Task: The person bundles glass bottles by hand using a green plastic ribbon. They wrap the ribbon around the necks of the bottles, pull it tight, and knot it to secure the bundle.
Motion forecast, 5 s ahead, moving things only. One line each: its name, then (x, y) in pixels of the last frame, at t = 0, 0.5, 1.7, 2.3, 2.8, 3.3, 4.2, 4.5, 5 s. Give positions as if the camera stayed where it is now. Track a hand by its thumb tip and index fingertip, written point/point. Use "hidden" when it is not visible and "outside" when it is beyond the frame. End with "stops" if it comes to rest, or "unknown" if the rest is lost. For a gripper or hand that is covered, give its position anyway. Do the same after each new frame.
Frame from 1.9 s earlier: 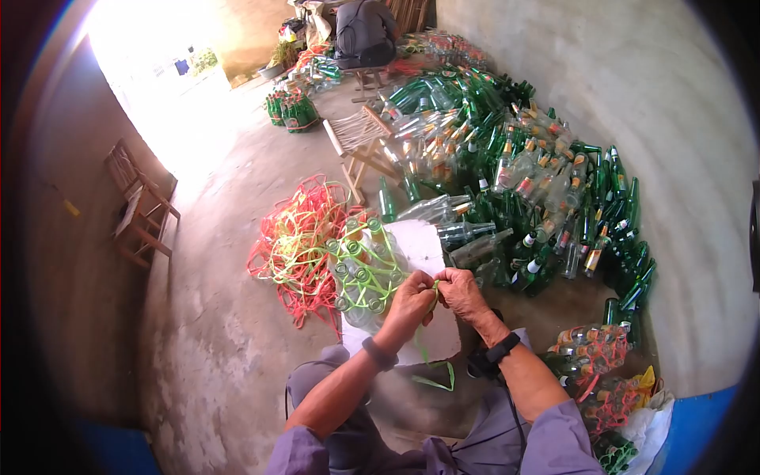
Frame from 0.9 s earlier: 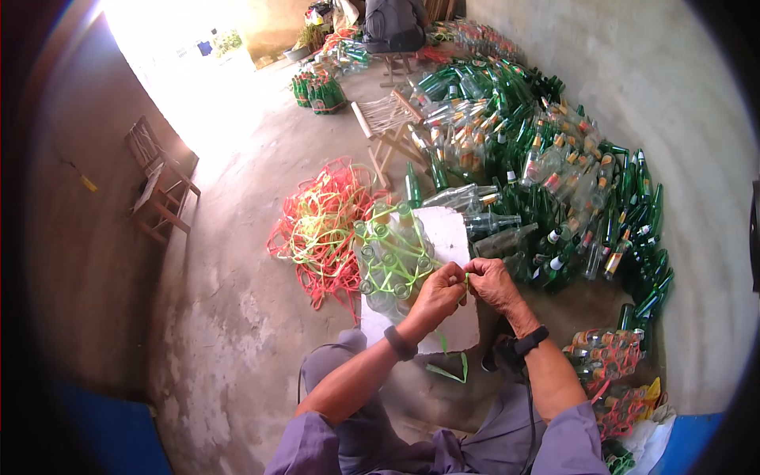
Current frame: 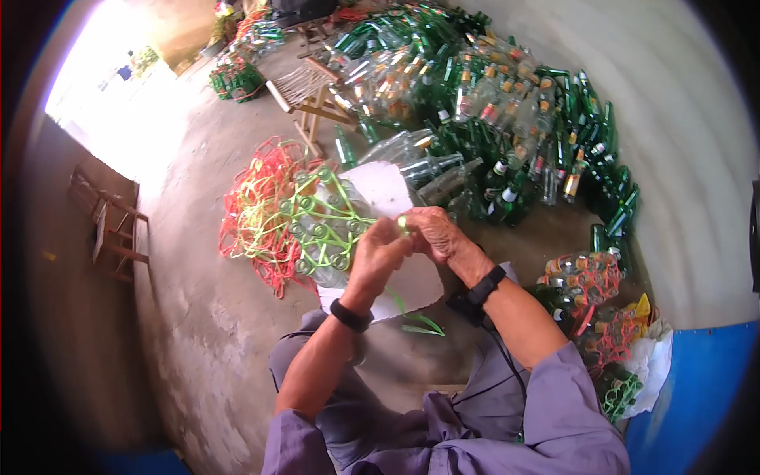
green plastic ribbon: (403, 226) (397, 226) (385, 212) (406, 231) (403, 233) (405, 237) (415, 232) (403, 224) (405, 236)
left hand: (408, 240)/(401, 238) (406, 232)/(407, 240) (386, 238)/(389, 230) (411, 236)/(413, 241) (407, 241)/(404, 245) (404, 253)/(399, 256) (402, 252)/(400, 254) (406, 251)/(404, 253) (399, 253)/(398, 255)
right hand: (402, 219)/(394, 222) (392, 216)/(391, 216) (396, 224)/(398, 221) (411, 216)/(410, 215) (406, 235)/(411, 236) (406, 231)/(407, 230) (423, 214)/(426, 220) (411, 233)/(402, 191) (405, 238)/(408, 235)

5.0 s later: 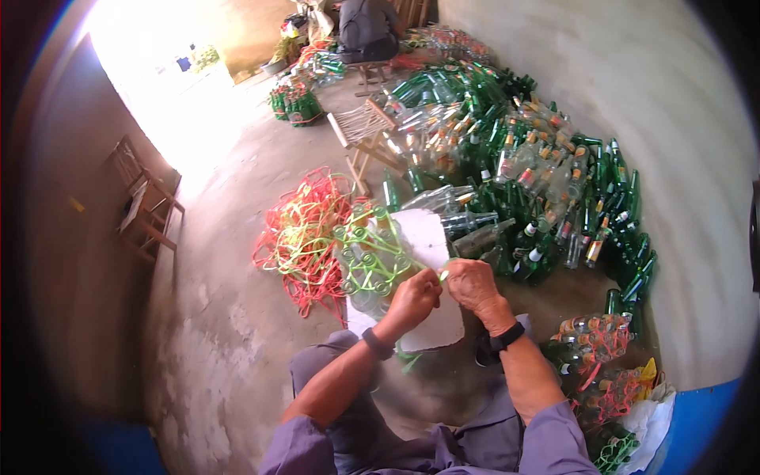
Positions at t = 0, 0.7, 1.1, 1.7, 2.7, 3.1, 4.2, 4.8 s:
green plastic ribbon: (443, 275) (456, 274) (461, 258) (456, 277) (448, 283) (455, 278) (442, 284) (449, 282)
right hand: (442, 278)/(444, 276) (467, 272)/(474, 250) (447, 283)/(439, 263) (494, 260)/(495, 262) (453, 282)/(454, 283) (482, 270)/(483, 274) (445, 287)/(446, 282) (467, 270)/(470, 276)

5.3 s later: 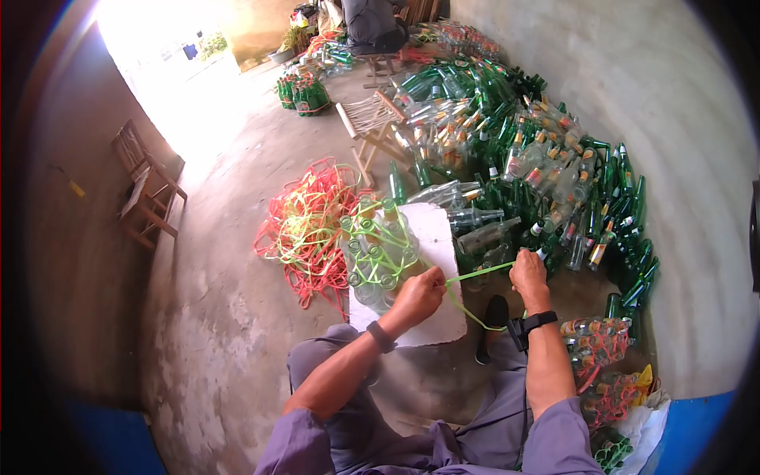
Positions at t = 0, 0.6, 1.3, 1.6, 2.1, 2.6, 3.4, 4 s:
green plastic ribbon: (468, 277) (461, 304) (460, 301) (454, 292) (460, 268) (462, 265) (428, 263) (428, 271)
left hand: (442, 287)/(439, 285) (446, 291)/(443, 285) (446, 290)/(443, 292) (442, 294)/(441, 294) (439, 285)/(441, 265) (442, 269)/(448, 267) (435, 303)/(447, 298) (400, 281)/(405, 262)
right hand: (520, 261)/(520, 264) (518, 270)/(527, 269) (446, 275)/(445, 291) (455, 284)/(460, 299) (468, 267)/(474, 282) (470, 253)/(473, 260) (426, 248)/(425, 254) (424, 242)/(430, 253)

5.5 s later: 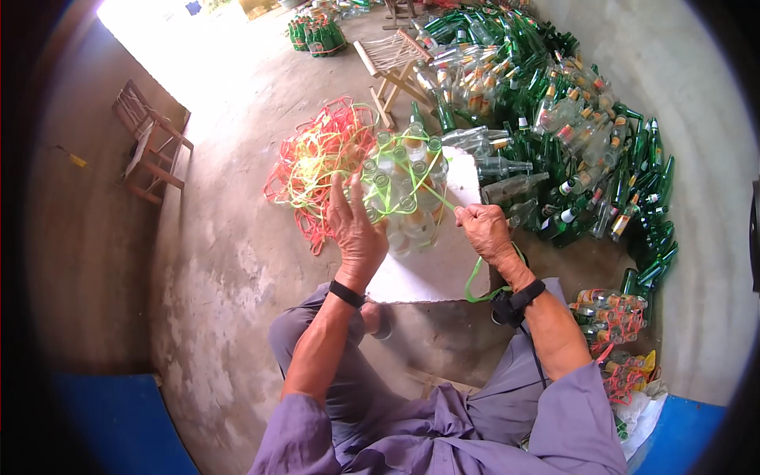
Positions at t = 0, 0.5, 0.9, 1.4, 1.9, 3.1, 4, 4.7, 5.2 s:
bundle of clear glass bottles: (404, 188) (398, 188) (397, 183) (396, 182) (396, 182) (393, 175) (394, 176) (403, 191) (403, 194)
green plastic ribbon: (451, 208) (447, 208) (444, 204) (441, 201) (439, 201) (464, 203) (441, 194) (440, 230) (444, 243)
left hand: (374, 221)/(351, 176) (376, 217)/(337, 177) (380, 216)/(341, 181) (375, 214)/(338, 176) (379, 215)/(342, 175) (450, 213)/(456, 192) (453, 215)/(448, 221) (435, 246)/(423, 250) (437, 248)/(424, 253)
right hand: (457, 209)/(462, 226) (450, 210)/(454, 226) (445, 202)/(449, 217) (438, 198)/(449, 196) (436, 199)/(437, 190) (462, 203)/(464, 215) (442, 188)/(445, 196) (445, 235)/(443, 245) (446, 237)/(444, 249)

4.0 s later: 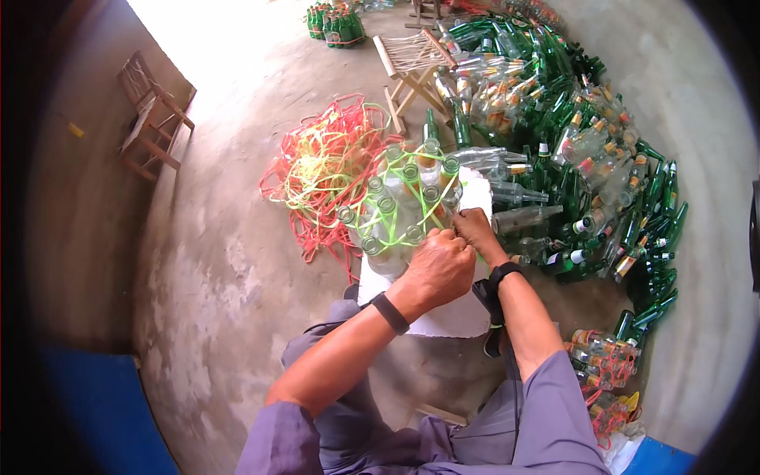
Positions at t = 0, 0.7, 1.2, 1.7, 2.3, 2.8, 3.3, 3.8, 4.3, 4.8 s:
bundle of clear glass bottles: (404, 202) (413, 224) (413, 229) (415, 228) (417, 227) (415, 227) (412, 231) (407, 239) (407, 239) (418, 236)
green plastic ribbon: (454, 228) (448, 271) (451, 286) (440, 268) (436, 264) (426, 261) (416, 264) (416, 259) (421, 257) (424, 252)
left hand: (466, 261)/(460, 267) (442, 293)/(428, 297) (445, 298)/(429, 301) (446, 296)/(432, 300) (447, 296)/(431, 299) (442, 294)/(428, 296) (435, 303)/(427, 306) (430, 314)/(432, 312) (401, 283)/(403, 258) (392, 252)/(393, 220)
right hand: (454, 217)/(456, 226) (452, 272)/(448, 282) (452, 275)/(448, 287) (451, 261)/(475, 233) (447, 248)/(471, 245) (447, 245)/(468, 239) (439, 260)/(460, 242) (414, 261)/(411, 271) (419, 262)/(412, 264) (415, 261)/(413, 264)

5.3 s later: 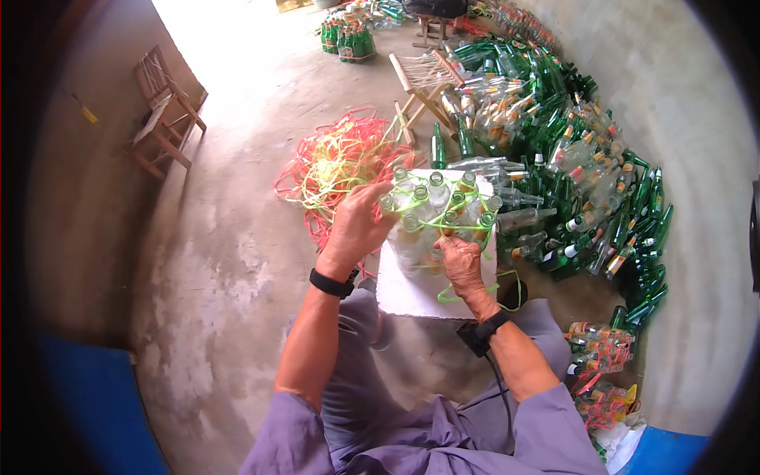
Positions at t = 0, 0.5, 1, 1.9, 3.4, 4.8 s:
green plastic ribbon: (442, 234) (443, 234) (442, 236) (442, 235) (453, 228) (444, 202)
left hand: (395, 217)/(393, 188) (418, 223)/(422, 194) (391, 202)/(393, 189) (415, 392)/(420, 378) (441, 237)/(451, 214) (440, 231)/(438, 199)
right hand: (439, 252)/(437, 248) (441, 240)/(435, 249) (441, 241)/(434, 249) (437, 247)/(433, 248) (443, 241)/(441, 252) (446, 205)/(453, 206)

